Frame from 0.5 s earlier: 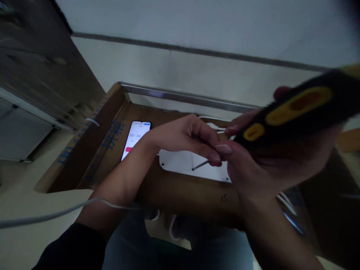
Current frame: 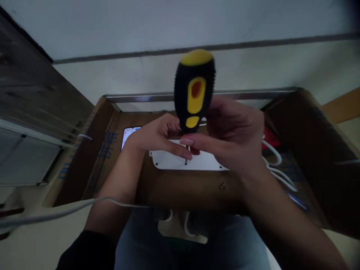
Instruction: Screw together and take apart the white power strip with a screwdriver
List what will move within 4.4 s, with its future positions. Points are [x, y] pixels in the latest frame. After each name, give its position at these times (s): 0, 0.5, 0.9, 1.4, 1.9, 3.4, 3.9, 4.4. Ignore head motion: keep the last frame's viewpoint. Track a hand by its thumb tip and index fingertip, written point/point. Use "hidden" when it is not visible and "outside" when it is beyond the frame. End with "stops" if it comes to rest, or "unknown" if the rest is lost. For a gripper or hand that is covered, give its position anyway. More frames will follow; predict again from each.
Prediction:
black and yellow screwdriver: [192, 116] [185, 118] [193, 117] [187, 121] [177, 116] [196, 115] [205, 106] [209, 104]
left hand: [196, 164]/[191, 153] [196, 163]/[185, 146] [197, 163]/[190, 157] [194, 168]/[191, 155] [194, 167]/[181, 152] [194, 169]/[186, 157] [185, 155]/[185, 149] [186, 154]/[186, 151]
right hand: [183, 145]/[183, 105] [184, 144]/[180, 114] [187, 150]/[183, 118] [188, 156]/[171, 117] [189, 143]/[171, 111] [187, 145]/[182, 119] [189, 142]/[187, 112] [190, 137]/[188, 104]

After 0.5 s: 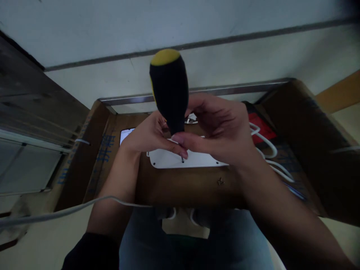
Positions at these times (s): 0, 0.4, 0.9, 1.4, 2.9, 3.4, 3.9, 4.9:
black and yellow screwdriver: [175, 116] [182, 115] [178, 120] [168, 115] [188, 113] [192, 104] [195, 102] [188, 114]
left hand: [190, 161]/[179, 144] [190, 160]/[185, 154] [189, 166]/[187, 153] [189, 164]/[176, 150] [190, 166]/[182, 155] [182, 153]/[182, 147] [182, 152]/[182, 149] [193, 161]/[182, 150]
right hand: [174, 143]/[168, 114] [177, 148]/[171, 117] [176, 155]/[161, 117] [178, 141]/[160, 111] [177, 143]/[171, 118] [178, 140]/[175, 110] [178, 135]/[175, 103] [177, 151]/[170, 114]

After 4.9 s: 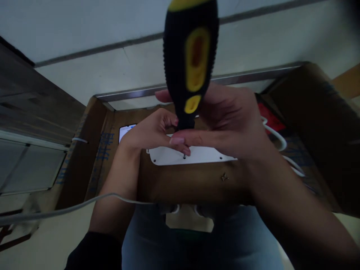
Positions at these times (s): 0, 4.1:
black and yellow screwdriver: [187, 105] [214, 88]
left hand: [195, 157]/[182, 146] [184, 150]/[188, 133]
right hand: [176, 147]/[167, 105] [177, 126]/[194, 118]

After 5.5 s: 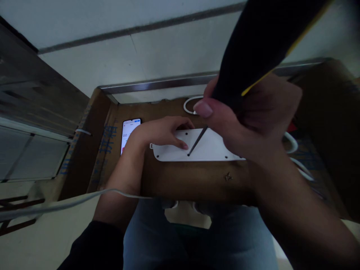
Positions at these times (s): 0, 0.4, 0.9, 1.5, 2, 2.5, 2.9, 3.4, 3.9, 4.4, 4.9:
black and yellow screwdriver: [236, 79] [231, 82] [236, 82] [233, 82] [236, 80] [268, 55] [253, 55] [233, 64] [200, 67] [212, 73] [202, 74]
left hand: [187, 149]/[193, 133] [187, 148]/[193, 131] [187, 148]/[193, 131] [187, 148]/[193, 131] [186, 148]/[193, 131] [183, 143]/[188, 132] [186, 119]/[194, 119] [197, 123]/[207, 119] [193, 121]/[186, 120] [194, 128]/[200, 122] [198, 124]/[187, 121]
right hand: [189, 116]/[208, 109] [188, 119]/[207, 110] [176, 119]/[182, 96] [188, 119]/[207, 109] [190, 116]/[206, 108] [228, 71]/[229, 89] [211, 73]/[221, 84] [196, 96]/[203, 90] [187, 110]/[188, 71] [185, 110]/[201, 92] [184, 113]/[203, 81]

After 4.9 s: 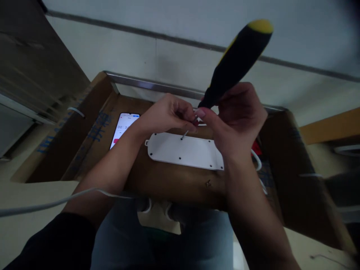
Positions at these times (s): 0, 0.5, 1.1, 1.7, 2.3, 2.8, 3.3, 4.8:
black and yellow screwdriver: [214, 92] [215, 86] [212, 80] [212, 85] [223, 83] [222, 86] [221, 86] [230, 95]
left hand: [199, 131]/[190, 127] [202, 130]/[195, 125] [199, 128]/[196, 127] [206, 130]/[190, 123] [202, 129]/[194, 125] unknown
right hand: [193, 119]/[214, 98] [196, 112]/[202, 87] [204, 108]/[203, 84] [194, 112]/[199, 92] [203, 110]/[212, 86] [203, 112]/[215, 81] [200, 116]/[224, 76] [206, 102]/[222, 84]

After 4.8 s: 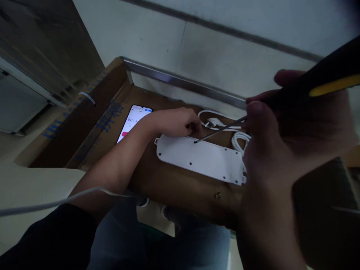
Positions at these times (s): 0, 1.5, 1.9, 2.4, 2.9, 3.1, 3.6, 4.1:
black and yellow screwdriver: [287, 97] [284, 97] [285, 96] [281, 97] [284, 97] [280, 97] [267, 91] [287, 95]
left hand: [187, 131]/[198, 137] [189, 134]/[197, 140] [189, 134]/[197, 141] [191, 134]/[197, 140] [190, 133]/[197, 140] [192, 134]/[199, 140] [212, 138]/[213, 137] [191, 144]/[196, 139]
right hand: [247, 103]/[274, 81] [244, 109]/[272, 76] [246, 107]/[273, 78] [241, 109]/[269, 76] [242, 109]/[272, 76] [240, 110]/[269, 75] [227, 121]/[257, 88] [250, 110]/[277, 90]

